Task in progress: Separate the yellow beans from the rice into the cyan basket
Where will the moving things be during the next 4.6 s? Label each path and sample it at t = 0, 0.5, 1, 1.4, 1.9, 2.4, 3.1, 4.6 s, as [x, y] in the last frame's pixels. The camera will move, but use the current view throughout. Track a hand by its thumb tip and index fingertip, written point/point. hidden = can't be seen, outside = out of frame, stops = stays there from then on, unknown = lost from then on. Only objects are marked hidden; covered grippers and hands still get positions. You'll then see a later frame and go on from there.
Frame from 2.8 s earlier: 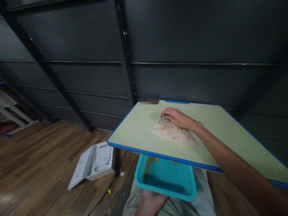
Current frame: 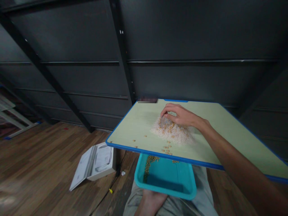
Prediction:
clear plastic protractor: [165, 121] [161, 128] [161, 139] [161, 139] [161, 135] [161, 130] [161, 136] [160, 144]
left hand: [155, 170]/[161, 161] [150, 165]/[164, 160] [156, 164]/[164, 157] stops
right hand: [166, 116]/[161, 118] [162, 123]/[157, 120] [161, 135]/[154, 133] [161, 137]/[155, 135] [162, 133]/[156, 132] [162, 129]/[158, 126] [161, 134]/[155, 132] [159, 141]/[154, 138]

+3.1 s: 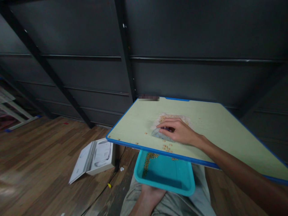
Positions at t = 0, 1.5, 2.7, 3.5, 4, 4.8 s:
clear plastic protractor: [162, 134] [160, 141] [160, 143] [160, 139] [159, 143] [160, 140]
right hand: [161, 131]/[155, 130] [159, 138]/[155, 135] [159, 139]/[154, 137] [159, 135]/[153, 133] [158, 140]/[153, 137] [159, 137]/[152, 135]

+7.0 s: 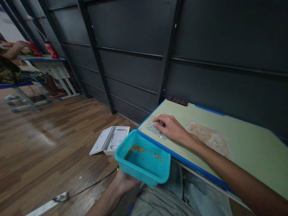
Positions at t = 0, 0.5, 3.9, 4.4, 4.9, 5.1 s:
cyan plastic basket: [144, 157] [142, 156] [189, 189] stops
clear plastic protractor: [156, 130] [148, 129] [204, 131] [203, 132] [201, 134] [198, 137]
left hand: [134, 152]/[145, 153] [133, 152]/[144, 149] [188, 189]/[190, 181] unknown
right hand: [154, 125]/[152, 124] [148, 126]/[146, 125] [208, 128]/[208, 127] [207, 130]/[206, 129] [204, 132]/[202, 130] [200, 135]/[196, 131]

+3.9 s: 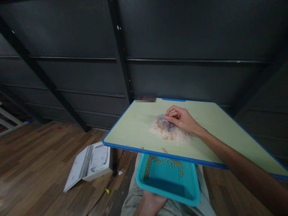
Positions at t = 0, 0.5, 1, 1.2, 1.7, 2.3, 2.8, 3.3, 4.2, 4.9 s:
clear plastic protractor: [164, 122] [164, 123] [162, 126] [162, 129] [161, 133] [161, 136] [160, 136] [160, 136] [160, 142] [161, 145]
right hand: [166, 119]/[167, 117] [165, 121]/[166, 119] [164, 123]/[163, 122] [162, 126]/[159, 124] [160, 130]/[158, 129] [160, 133]/[156, 131] [160, 133]/[156, 131] [160, 133]/[156, 132] [158, 139]/[156, 137] [158, 142]/[156, 140]

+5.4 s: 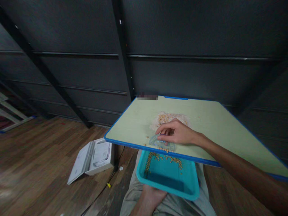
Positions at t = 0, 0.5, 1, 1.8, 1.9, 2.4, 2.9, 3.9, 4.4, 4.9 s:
clear plastic protractor: [162, 142] [161, 143] [160, 139] [158, 138] [161, 135] [167, 129] [168, 127] [165, 134] [165, 133] [163, 138]
left hand: [159, 162]/[166, 156] [160, 162]/[167, 153] [155, 161]/[164, 156] [150, 161]/[160, 153] [151, 161]/[161, 154] [159, 165]/[165, 158] [158, 174]/[160, 164] [158, 163]/[167, 159] stops
right hand: [159, 141]/[157, 138] [159, 141]/[157, 139] [158, 136]/[156, 134] [156, 135]/[153, 133] [159, 131]/[156, 129] [166, 125]/[162, 124] [166, 124]/[163, 123] [163, 130]/[159, 129] [162, 129]/[158, 129] [160, 133]/[157, 132]

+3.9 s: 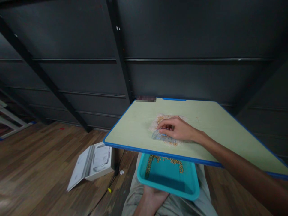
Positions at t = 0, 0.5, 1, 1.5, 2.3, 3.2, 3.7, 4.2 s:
clear plastic protractor: [163, 136] [163, 135] [162, 140] [162, 141] [161, 144] [161, 146] [161, 148] [160, 139]
right hand: [161, 132]/[157, 131] [161, 131]/[157, 131] [159, 135]/[155, 134] [158, 137]/[154, 136] [157, 140]/[154, 139] [157, 142]/[154, 141] [157, 145]/[154, 143] [158, 135]/[153, 135]

